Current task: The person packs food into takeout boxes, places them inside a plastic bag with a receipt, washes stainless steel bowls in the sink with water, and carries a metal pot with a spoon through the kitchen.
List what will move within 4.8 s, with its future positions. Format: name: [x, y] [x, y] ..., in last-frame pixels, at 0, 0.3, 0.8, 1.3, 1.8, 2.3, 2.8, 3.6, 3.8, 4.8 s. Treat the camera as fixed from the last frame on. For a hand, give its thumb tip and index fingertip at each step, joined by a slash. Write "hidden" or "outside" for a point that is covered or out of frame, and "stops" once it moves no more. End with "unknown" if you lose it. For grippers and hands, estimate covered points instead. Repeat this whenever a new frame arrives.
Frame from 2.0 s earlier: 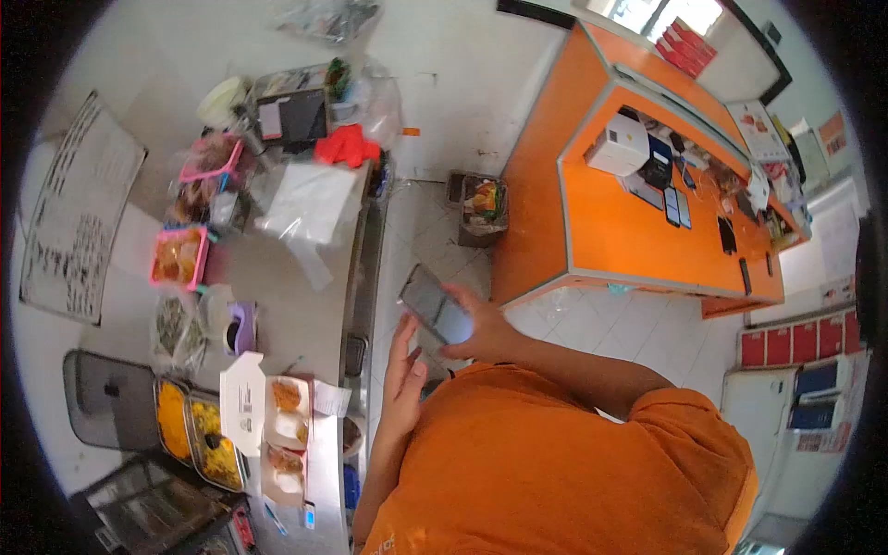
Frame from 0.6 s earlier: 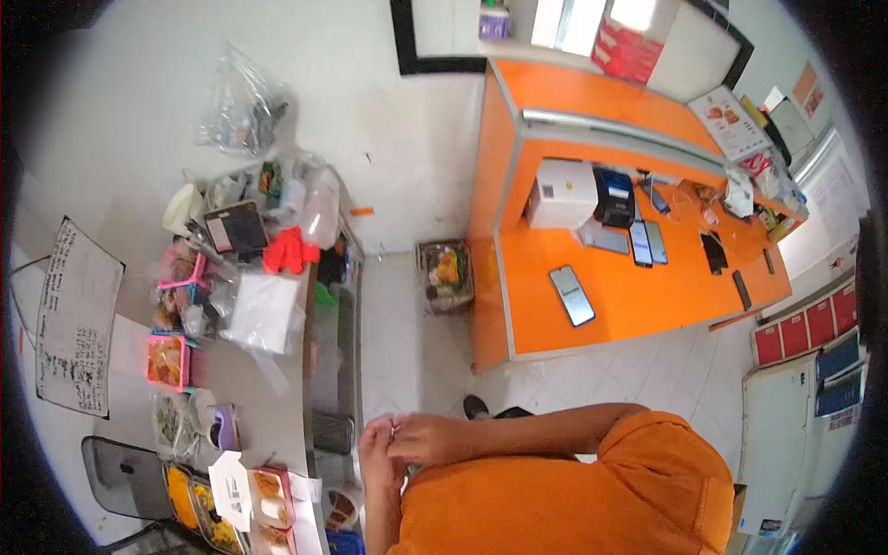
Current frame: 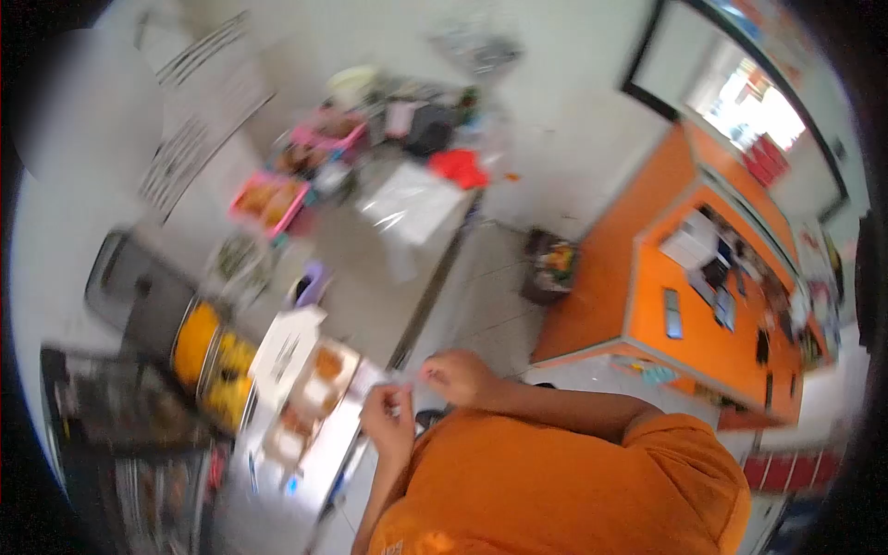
small clear plastic cup: hidden hidden [307, 440] [304, 504] [287, 526] [281, 512] [286, 508] stops
left hand: [401, 388]/[399, 392] [370, 412]/[379, 414] [315, 442]/[307, 444] [308, 490]/[303, 500] [296, 524]/[278, 518] [289, 512]/[269, 500] [295, 504]/[272, 492] [301, 497]/[272, 493] [300, 500]/[266, 493] [306, 494]/[268, 494]
right hand: [424, 381]/[428, 378] [375, 414]/[382, 412] [331, 428]/[339, 421] [284, 426]/[270, 420] [294, 440]/[292, 437] [272, 498]/[270, 491] [282, 505]/[273, 495] [288, 516]/[287, 505] [283, 513]/[278, 502] [297, 507]/[297, 506]

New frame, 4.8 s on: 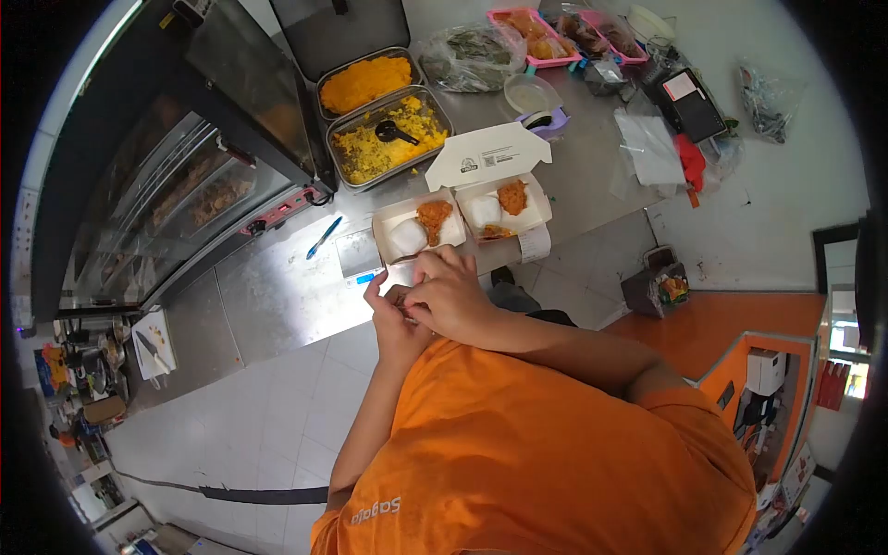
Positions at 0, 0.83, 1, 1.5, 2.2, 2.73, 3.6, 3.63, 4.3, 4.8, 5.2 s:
small clear plastic cup: [402, 302] [399, 308] [403, 310] [408, 309] [403, 301] [411, 293] [410, 290] [411, 285] [398, 300] [398, 303] [410, 304]
small clear sauce packet: hidden [404, 310] [408, 310] [410, 308] [409, 297] [408, 288] [414, 259] [414, 256] [410, 268] [418, 275] [415, 287]
left hand: [433, 303]/[387, 274] [419, 309]/[412, 300] [423, 311]/[417, 303] [427, 307]/[421, 303] [429, 307]/[433, 295] [439, 294]/[433, 280] [417, 287]/[421, 287] [415, 286]/[419, 288] [423, 311]/[401, 270] [412, 308]/[399, 285] [425, 317]/[429, 286]
right hand: [417, 312]/[418, 310] [410, 313]/[416, 311] [412, 315]/[420, 310] [413, 314]/[421, 310] [414, 305]/[407, 289] [420, 275]/[420, 270] [427, 239]/[428, 238] [428, 231]/[429, 230] [423, 248]/[421, 241] [430, 250]/[430, 247] [414, 269]/[403, 259]

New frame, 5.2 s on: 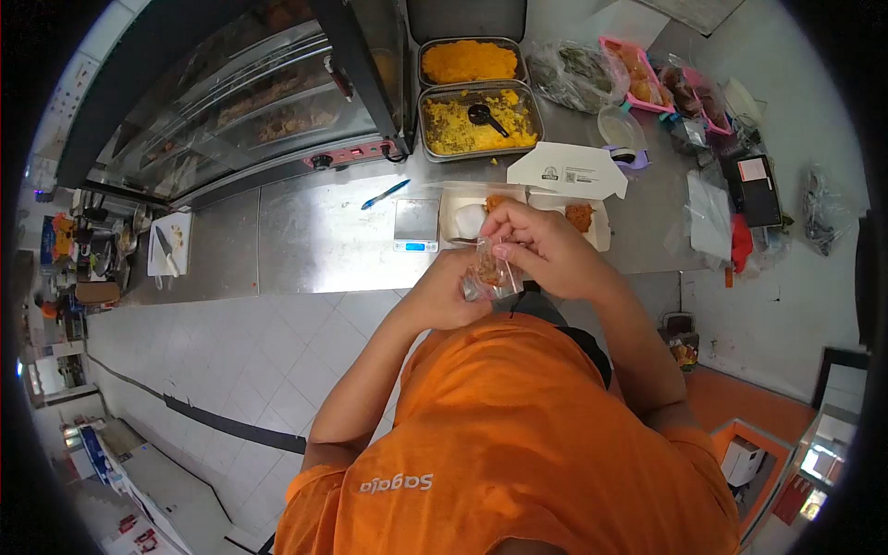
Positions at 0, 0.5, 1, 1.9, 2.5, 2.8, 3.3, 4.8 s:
left hand: [487, 301]/[502, 273] [503, 297]/[494, 277] [501, 287]/[496, 271] [515, 296]/[504, 283] [510, 299]/[493, 289] [512, 293]/[504, 281] [520, 297]/[503, 281] [554, 223]/[550, 225]
right hand: [500, 252]/[492, 239] [496, 270]/[492, 248] [490, 278]/[486, 259] [506, 289]/[504, 278] [521, 305]/[514, 290] [513, 314]/[516, 293] [500, 323]/[511, 298] [619, 246]/[628, 241]

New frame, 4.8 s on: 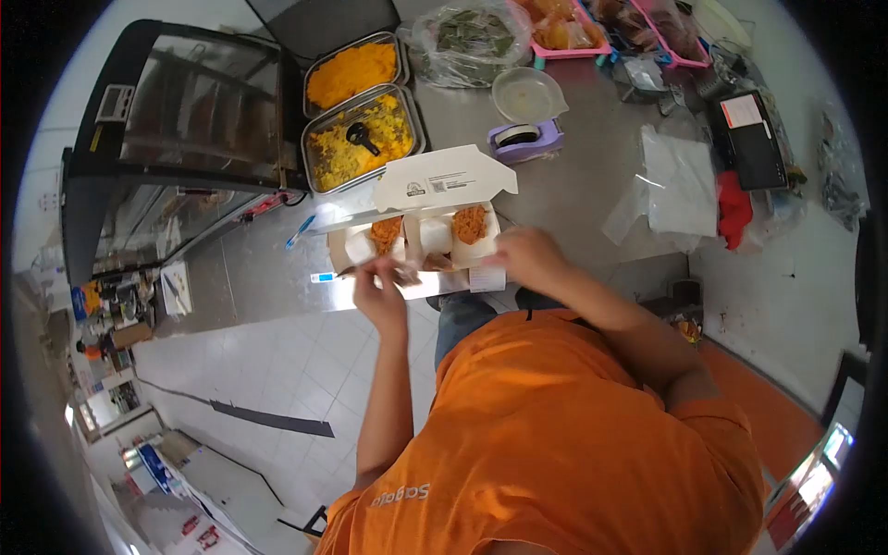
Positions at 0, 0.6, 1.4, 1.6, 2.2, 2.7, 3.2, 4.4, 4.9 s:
cardboard takeout box with chicken and rice: [452, 232] [452, 232] [452, 232] [452, 232] [450, 234] [479, 250] [483, 264] [474, 252] [469, 242]
white paper receipt: [487, 279] [487, 278] [561, 223] [561, 223] [575, 207] [594, 196] stops
green pen: [505, 219] [512, 214] [612, 237] [591, 242] [573, 221] [595, 207] stops
left hand: [390, 262]/[388, 264] [505, 302]/[489, 279] [552, 243]/[558, 209] [554, 257]/[559, 204] [545, 198]/[520, 174] [493, 311]/[495, 303] [464, 322]/[451, 304] [462, 297]/[438, 277] [457, 274]/[441, 256]
right hand: [492, 264]/[507, 255] [528, 226]/[529, 211] [588, 237]/[591, 239] [573, 240]/[576, 239] [587, 216]/[583, 203] [548, 238]/[546, 203] [534, 282]/[523, 262] [530, 241]/[526, 211] [512, 230]/[503, 203]

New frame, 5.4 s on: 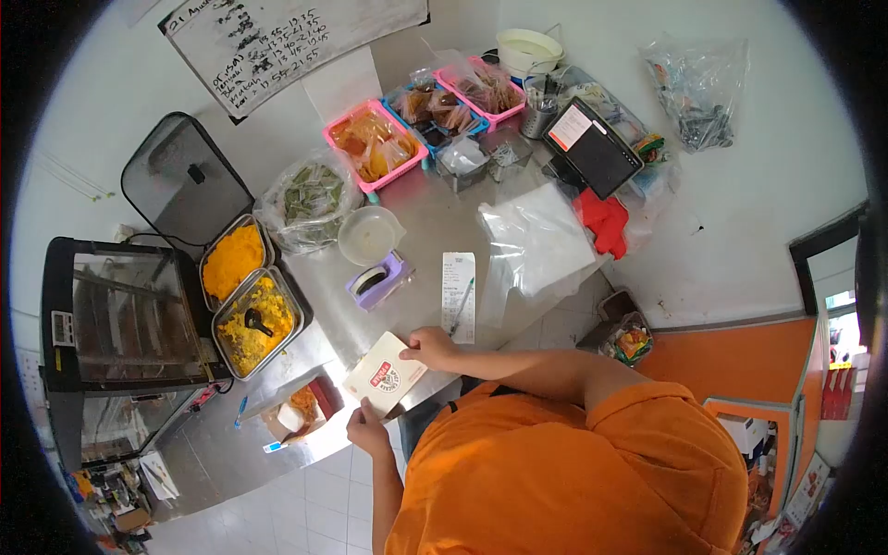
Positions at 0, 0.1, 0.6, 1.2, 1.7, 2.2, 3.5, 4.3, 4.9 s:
cardboard takeout box with chicken and rice: [384, 375] [384, 375] [387, 379] [401, 368] [404, 366] [419, 383] [394, 343] stops
cardboard takeout box with chicken and rice: [300, 409] [300, 409] [300, 409] [300, 409] [300, 409] [300, 409] [305, 408] [312, 422] [322, 413]
purple tape dispenser: [377, 280] [377, 280] [377, 280] [379, 289] [395, 290] stops
left hand: [365, 400]/[367, 408] [364, 397]/[351, 393] [352, 380]/[352, 381] [359, 369]/[365, 368] [362, 365]/[366, 363] [388, 363]/[391, 361] [334, 439]/[325, 431] [287, 463]/[273, 453] [290, 442]/[294, 444]
right hand: [403, 356]/[408, 344] [393, 353]/[389, 338] [381, 350]/[379, 339] [400, 288]/[385, 266] [435, 287]/[435, 280] [411, 370]/[414, 360] [366, 398]/[343, 357] [330, 429]/[324, 409] [326, 411]/[343, 412]

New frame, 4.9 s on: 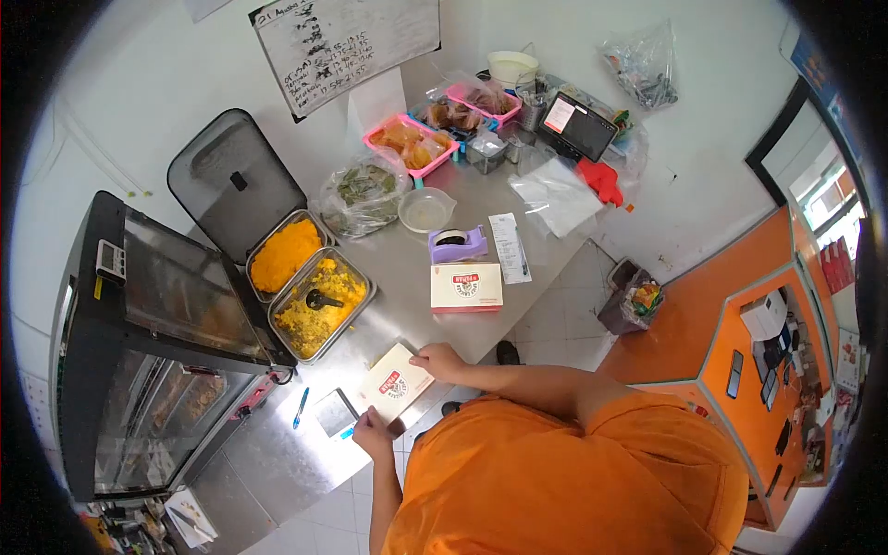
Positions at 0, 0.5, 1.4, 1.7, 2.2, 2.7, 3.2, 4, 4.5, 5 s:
cardboard takeout box with chicken and rice: [395, 383] [393, 388] [398, 383] [402, 383] [461, 342] [503, 285] [509, 266] [464, 268] stops
clear plastic bag: [554, 198] [554, 198] [554, 198] [554, 198] [554, 198] [554, 198] [554, 198] [515, 222] [512, 264] [472, 353]
left hand: [372, 409]/[374, 415] [367, 385]/[362, 385] [362, 382]/[361, 381] [364, 383]/[369, 386] [422, 333]/[433, 336] [473, 262]/[473, 267] [490, 235]/[488, 240] [541, 199]/[530, 198] [509, 266]/[503, 269] [468, 345]/[453, 348]
right hand: [411, 363]/[426, 365] [395, 365]/[397, 362] [386, 359]/[387, 354] [405, 305]/[404, 301] [484, 224]/[488, 228] [515, 251]/[508, 247] [524, 233]/[524, 229] [521, 164]/[520, 180] [528, 239]/[522, 231] [491, 290]/[493, 299]

